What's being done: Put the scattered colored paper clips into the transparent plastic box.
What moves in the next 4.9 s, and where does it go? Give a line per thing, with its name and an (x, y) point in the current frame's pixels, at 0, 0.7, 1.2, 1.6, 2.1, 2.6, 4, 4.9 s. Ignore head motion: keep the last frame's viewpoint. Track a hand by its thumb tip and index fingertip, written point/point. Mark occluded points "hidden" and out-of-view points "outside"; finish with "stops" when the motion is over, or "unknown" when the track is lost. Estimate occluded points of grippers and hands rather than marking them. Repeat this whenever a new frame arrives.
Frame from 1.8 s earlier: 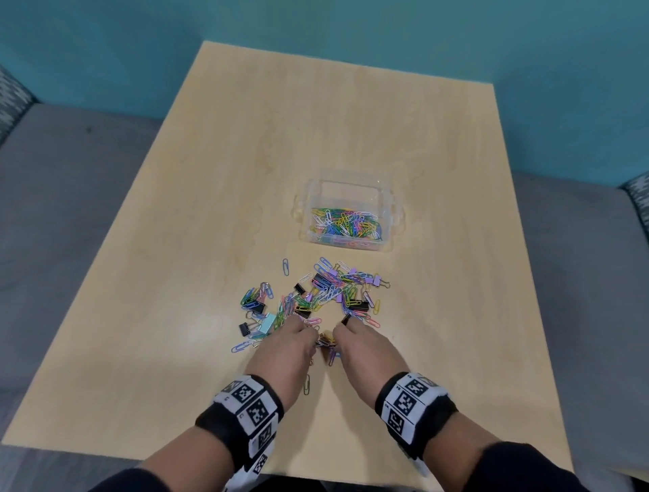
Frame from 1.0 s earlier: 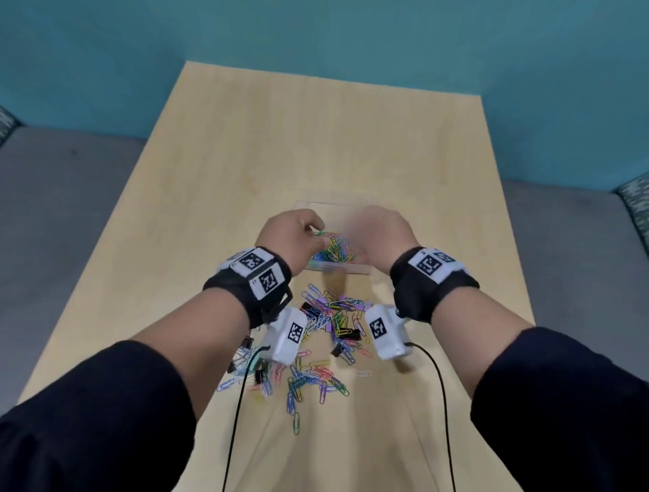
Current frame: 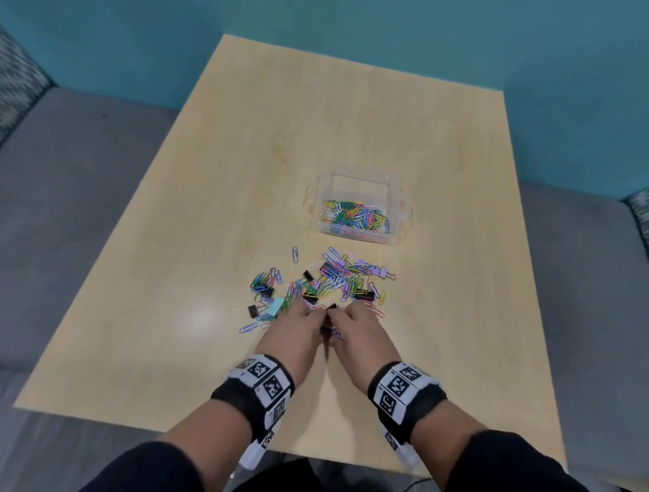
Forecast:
small black binder clip: (308, 275) (308, 275) (308, 275) (308, 275) (308, 275) (308, 275) (302, 291) (300, 290)
bunch of colored paper clips: (328, 329) (331, 284) (334, 249) (362, 204) hidden hidden hidden hidden
left hand: (316, 336)/(321, 321) (304, 340)/(308, 341) (326, 255)/(326, 252) (354, 194)/(359, 187) (261, 249)/(265, 247) (261, 294)/(257, 276) (285, 324)/(289, 313) (286, 364)/(305, 325)
right hand: (334, 339)/(330, 319) (370, 352)/(358, 346) (386, 261)/(388, 257) (378, 201)/(381, 199) (409, 320)/(404, 316) (402, 356)/(393, 349) (371, 368)/(355, 347) (379, 362)/(367, 332)

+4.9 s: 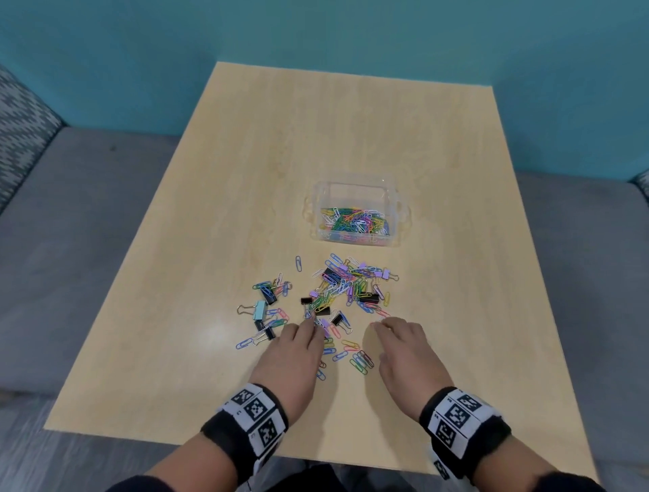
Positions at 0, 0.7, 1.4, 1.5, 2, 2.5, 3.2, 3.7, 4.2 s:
large black binder clip: (369, 298) (369, 298) (369, 298) (369, 298) (369, 292) (391, 280) stops
left hand: (297, 371)/(313, 332) (292, 375)/(305, 353) (286, 366)/(306, 344) (286, 360)/(301, 347) (292, 381)/(308, 347) (287, 377)/(301, 342) (293, 370)/(302, 340) (301, 399)/(294, 351) (305, 368)/(307, 353)
right hand: (389, 363)/(375, 334) (375, 382)/(353, 349) (378, 360)/(358, 333) (383, 375)/(359, 347) (371, 342)/(359, 318) (364, 310)/(350, 281) (370, 357)/(352, 324) (378, 377)/(381, 336) (369, 370)/(360, 354)

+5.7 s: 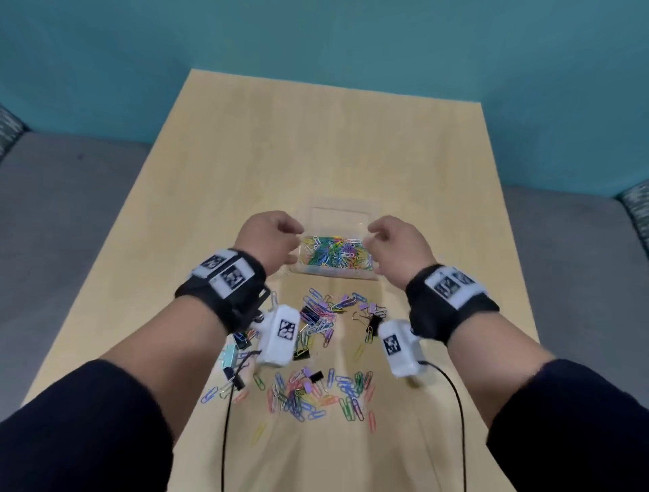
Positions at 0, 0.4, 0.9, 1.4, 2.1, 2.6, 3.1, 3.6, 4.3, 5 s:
bunch of colored paper clips: (319, 396) (319, 396) (319, 396) (313, 395) (312, 393) (315, 392) (314, 393) (314, 393) (307, 387) (312, 384)
left hand: (292, 243)/(301, 236) (265, 290)/(283, 268) (242, 383)/(256, 353) (286, 425)/(276, 368) (256, 420)/(273, 410) (263, 412)/(272, 407) (305, 274)/(307, 267) (262, 343)/(263, 340) (293, 396)/(288, 371) (291, 385)/(287, 382)
right hand: (363, 241)/(364, 234) (387, 404)/(373, 381) (350, 424)/(355, 379) (348, 444)/(352, 393) (348, 396)/(341, 392) (359, 383)/(355, 391) (370, 271)/(367, 270) (375, 339)/(371, 332) (317, 397)/(324, 371) (339, 381)/(339, 385)

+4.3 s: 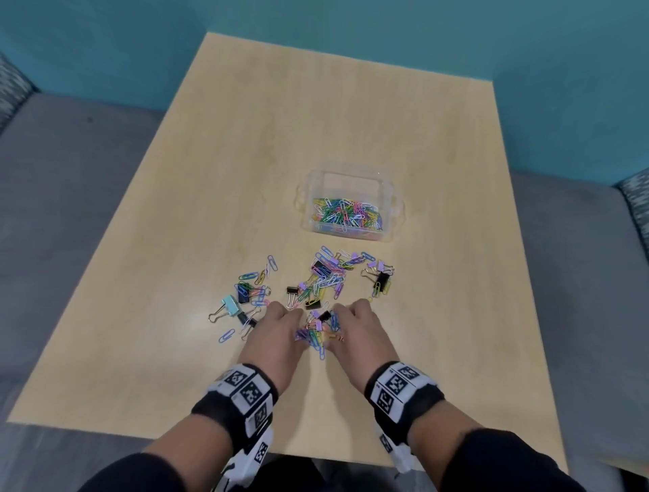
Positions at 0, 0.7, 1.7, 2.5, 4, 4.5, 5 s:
large black binder clip: (320, 270) (320, 270) (320, 270) (320, 270) (310, 272) (307, 275) (298, 284)
left hand: (305, 339)/(300, 318) (304, 329)/(300, 325) (324, 204)/(325, 199) (277, 282)/(307, 257) (292, 277)/(307, 273) (293, 275)/(302, 281) (283, 284)/(308, 282)
right hand: (327, 341)/(334, 319) (347, 328)/(348, 331) (369, 206)/(372, 202) (367, 313)/(348, 278) (326, 279)/(324, 273) (328, 296)/(321, 287) (347, 310)/(338, 295)

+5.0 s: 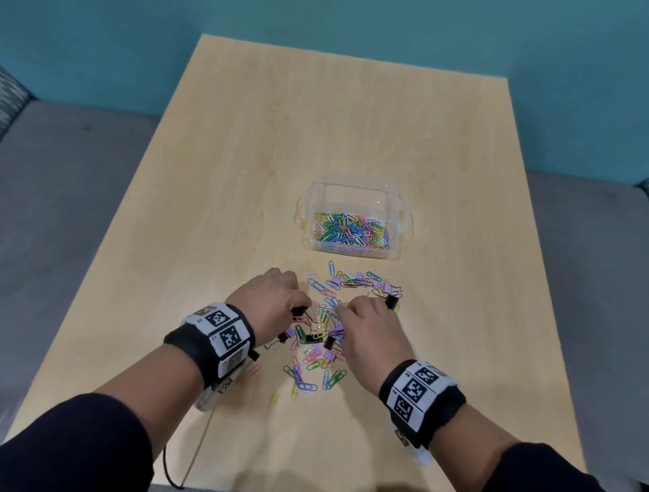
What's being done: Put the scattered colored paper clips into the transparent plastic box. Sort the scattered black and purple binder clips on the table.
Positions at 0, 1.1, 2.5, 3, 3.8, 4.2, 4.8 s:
large black binder clip: (298, 309) hidden (242, 273) stops
large black binder clip: hidden hidden (240, 321) (240, 321) (252, 316) (236, 308) (233, 304)
left hand: (282, 310)/(309, 306) (252, 283)/(258, 283) (278, 410)/(283, 378) (220, 370)/(216, 337) (253, 323)/(259, 305) (238, 315)/(242, 307) (236, 309)/(241, 307)
right hand: (352, 339)/(341, 321) (361, 354)/(343, 339) (306, 330)/(280, 305) (330, 350)/(296, 314) (316, 328)/(297, 303) (305, 344)/(288, 321) (280, 349)/(253, 333)

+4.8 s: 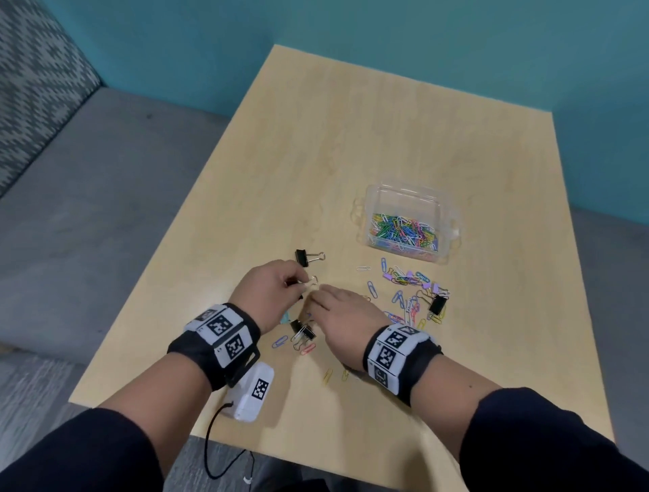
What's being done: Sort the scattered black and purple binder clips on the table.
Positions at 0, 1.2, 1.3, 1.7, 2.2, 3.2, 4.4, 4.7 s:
large black binder clip: (299, 283) (270, 277) stops
small black binder clip: (296, 326) (296, 326) (296, 326) (296, 326) (296, 326) (296, 326) (308, 336) (308, 336)
small black binder clip: (308, 333) (308, 333) (308, 333) (308, 333) (312, 336) (315, 355) stops
left hand: (303, 287)/(308, 285) (252, 277)/(262, 268) (251, 300)/(264, 294) (263, 401)/(275, 373) (297, 399)/(308, 367) (295, 418)/(301, 394) (288, 361)/(298, 353) (293, 357)/(294, 362)
right hand: (336, 331)/(311, 313) (342, 327)/(321, 312) (337, 333)/(313, 309) (345, 357)/(336, 335) (379, 407)/(359, 377) (393, 448)/(369, 409) (375, 441)/(351, 405) (385, 441)/(359, 407)

